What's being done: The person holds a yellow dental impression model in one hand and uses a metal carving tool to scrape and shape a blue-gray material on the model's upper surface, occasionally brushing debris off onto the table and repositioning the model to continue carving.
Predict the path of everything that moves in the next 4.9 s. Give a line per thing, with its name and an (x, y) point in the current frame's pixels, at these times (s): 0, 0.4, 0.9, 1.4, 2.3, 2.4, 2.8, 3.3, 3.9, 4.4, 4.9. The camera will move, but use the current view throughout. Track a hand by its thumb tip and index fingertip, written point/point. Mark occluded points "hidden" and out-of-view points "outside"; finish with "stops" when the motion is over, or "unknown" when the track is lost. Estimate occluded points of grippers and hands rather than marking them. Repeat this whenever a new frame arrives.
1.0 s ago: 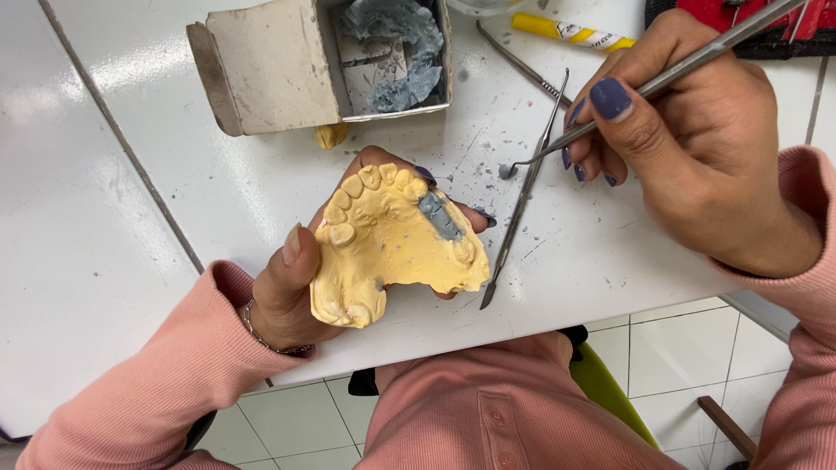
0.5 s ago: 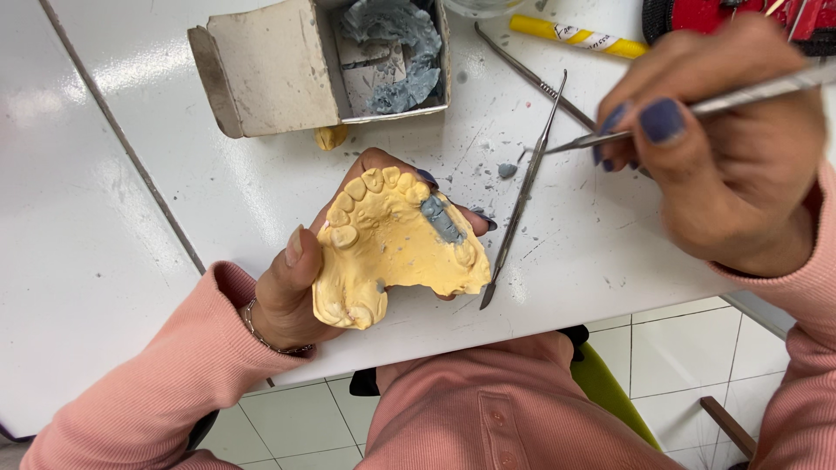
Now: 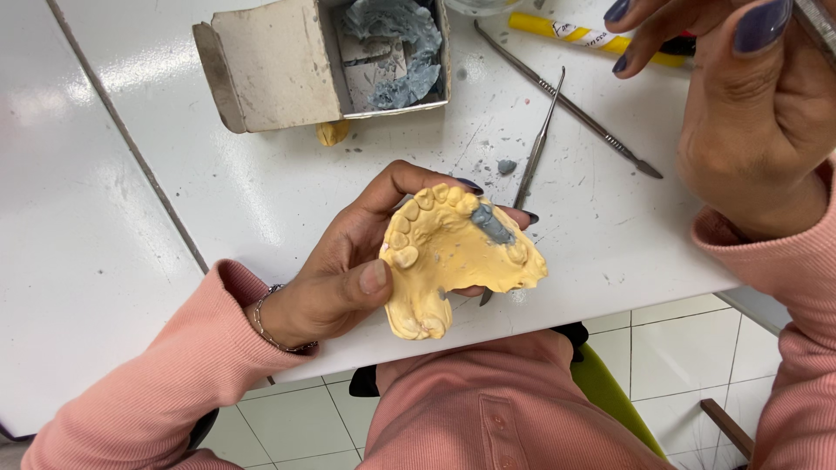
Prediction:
metal carving tool: (815, 26) (726, 86) (686, 187) (676, 217) (675, 221) (675, 221) (675, 218) (675, 215) stops
left hand: (377, 266)/(456, 187) (410, 293)/(461, 187) (422, 298)/(450, 190) (429, 309)/(447, 202) (431, 305)/(452, 203) (430, 305)/(454, 202) (428, 304)/(450, 208) stops
right hand: (677, 67)/(679, 45) (758, 108)/(681, 94) (698, 183)/(644, 171) (669, 227)/(618, 199) (652, 230)/(619, 225) (649, 231)/(618, 228) (652, 231)/(615, 229) (660, 215)/(624, 202) (662, 218)/(626, 203) (663, 221)/(617, 202) (663, 217)/(618, 202)

